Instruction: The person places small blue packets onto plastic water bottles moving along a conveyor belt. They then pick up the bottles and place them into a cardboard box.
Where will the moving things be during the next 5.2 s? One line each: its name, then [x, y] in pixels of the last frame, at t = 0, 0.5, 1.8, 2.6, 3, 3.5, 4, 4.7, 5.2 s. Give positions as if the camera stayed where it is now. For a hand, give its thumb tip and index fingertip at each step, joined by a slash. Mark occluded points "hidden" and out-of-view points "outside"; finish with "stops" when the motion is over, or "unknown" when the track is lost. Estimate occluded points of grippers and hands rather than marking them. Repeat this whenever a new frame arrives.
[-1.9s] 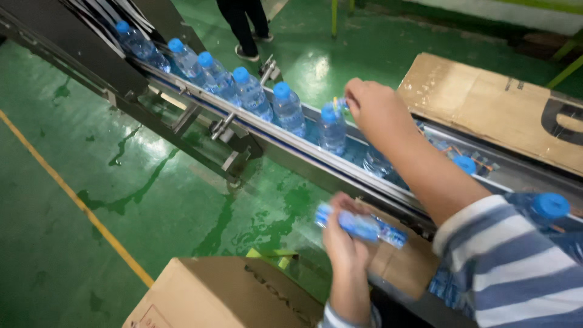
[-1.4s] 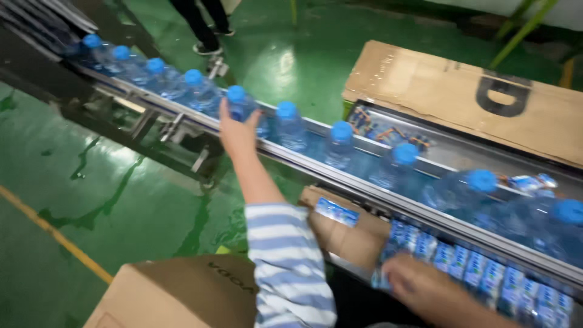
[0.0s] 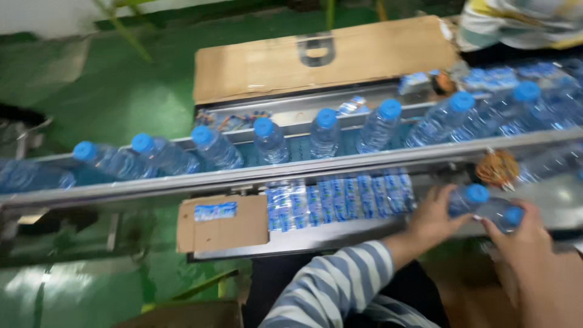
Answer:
stack of blue label packets: hidden hidden hidden hidden [394, 235] [301, 224] [229, 218] [182, 226] [217, 224]
blue-capped water bottle: [497, 213] hidden [512, 193] [512, 193] [512, 193] hidden hidden hidden hidden
blue-capped water bottle: hidden [76, 164] [447, 224] [441, 221] [443, 228] stops
blue label packet: hidden hidden hidden hidden hidden [321, 221] [224, 187] hidden hidden
left hand: [475, 220]/[461, 191] [121, 161]/[85, 164] [468, 247]/[457, 211] [459, 244]/[442, 211] [395, 216]/[405, 216] [314, 213]/[311, 210] [213, 204]/[223, 204] [174, 213]/[178, 213] [212, 206]/[211, 205]
right hand: [485, 224]/[518, 203] [388, 170]/[413, 135] [525, 209]/outside [506, 225]/[504, 226] [513, 235]/[520, 219] [324, 224]/[325, 216] [229, 177]/[234, 187] [148, 217]/[157, 182] [221, 176]/[218, 184]

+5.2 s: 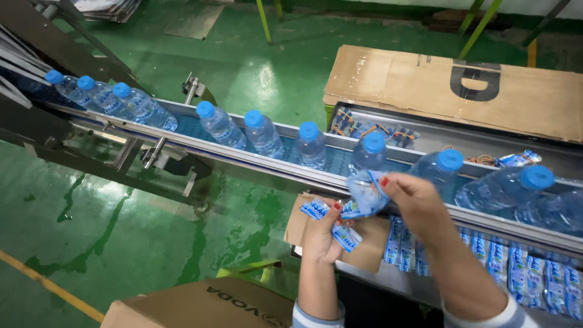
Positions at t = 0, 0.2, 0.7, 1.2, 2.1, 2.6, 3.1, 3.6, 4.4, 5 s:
stack of blue label packets: [337, 228] [327, 217] [292, 222] [324, 224] [378, 238] [356, 229] [369, 231] [360, 228] [390, 239] [440, 264]
blue label packet: [366, 192] [397, 145] hidden hidden hidden hidden hidden hidden hidden hidden
blue label packet: hidden hidden [317, 202] [356, 222] hidden hidden hidden hidden hidden hidden
left hand: [339, 209]/[336, 207] [327, 205]/[327, 199] [300, 208]/[287, 198] [343, 213]/[333, 201] [374, 218]/[382, 221] [373, 216]/[371, 221] [367, 215]/[378, 209] [371, 221]/[369, 216] [391, 220]/[401, 216] [449, 246]/[445, 240]
right hand: [379, 188]/[372, 195] [392, 153]/[390, 160] [302, 166]/[324, 115] [366, 229]/[362, 228] [416, 179]/[457, 134] [392, 245]/[391, 242] [395, 172]/[420, 164] [393, 243]/[393, 242] [475, 197]/[521, 179] [473, 265]/[473, 261]

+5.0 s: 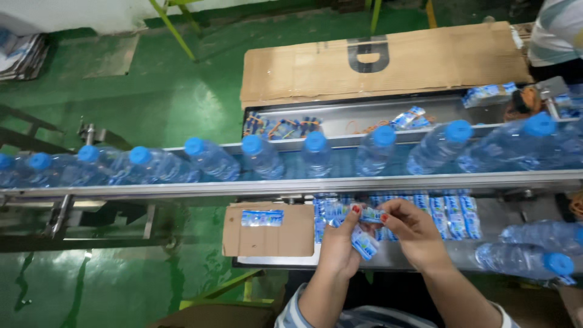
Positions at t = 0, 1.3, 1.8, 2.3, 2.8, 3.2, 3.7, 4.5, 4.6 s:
stack of blue label packets: [357, 231] [331, 228] [365, 228] [371, 225] [379, 223] [390, 234] [397, 240] [413, 242] [412, 240]
blue label packet: hidden hidden hidden hidden [402, 234] outside hidden hidden hidden
left hand: [360, 214]/[358, 208] [327, 210]/[335, 206] [357, 206]/[376, 205] [368, 206]/[382, 202] [403, 222]/[390, 225] [389, 217]/[406, 216] [401, 222]/[412, 226] [408, 219]/[423, 214] [407, 217]/[422, 213]
right hand: [381, 224]/[382, 220] [326, 182]/[347, 134] [487, 224]/[459, 195] [410, 167]/[458, 122] [412, 243]/[411, 234] outside [491, 188]/[540, 158] [573, 135]/outside [537, 143]/outside

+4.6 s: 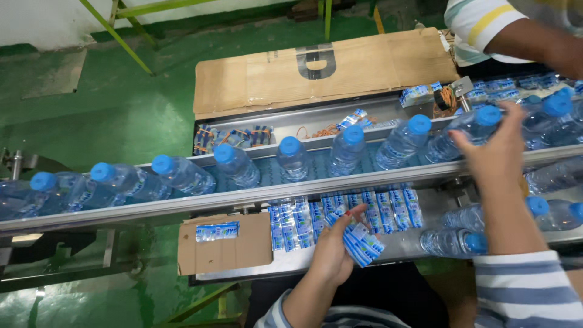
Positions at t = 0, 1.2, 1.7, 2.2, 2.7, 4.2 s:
stack of blue label packets: [358, 239] [367, 244] [365, 249] [391, 271] [381, 260] [312, 234]
left hand: [352, 217]/[366, 211] [368, 224]/[383, 224] [361, 230]/[375, 228] [399, 252]/[409, 257] [380, 242]/[399, 245] [306, 220]/[315, 213]
right hand: [454, 138]/[506, 112] [409, 153]/[453, 108] [383, 180]/[416, 151] [492, 267]/[482, 267] [443, 251]/[490, 238] [294, 177]/[316, 135]

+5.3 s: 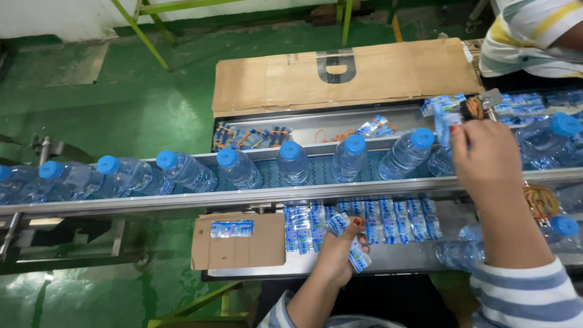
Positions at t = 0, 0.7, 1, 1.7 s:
stack of blue label packets: [351, 243] [338, 244] stops
left hand: [362, 225]/[364, 227] [339, 233]/[351, 226] [326, 227]/[337, 222] [329, 225]/[344, 222]
right hand: [457, 136]/[462, 151] [350, 174]/[374, 140] [328, 189]/[353, 143] [411, 153]/[418, 155]

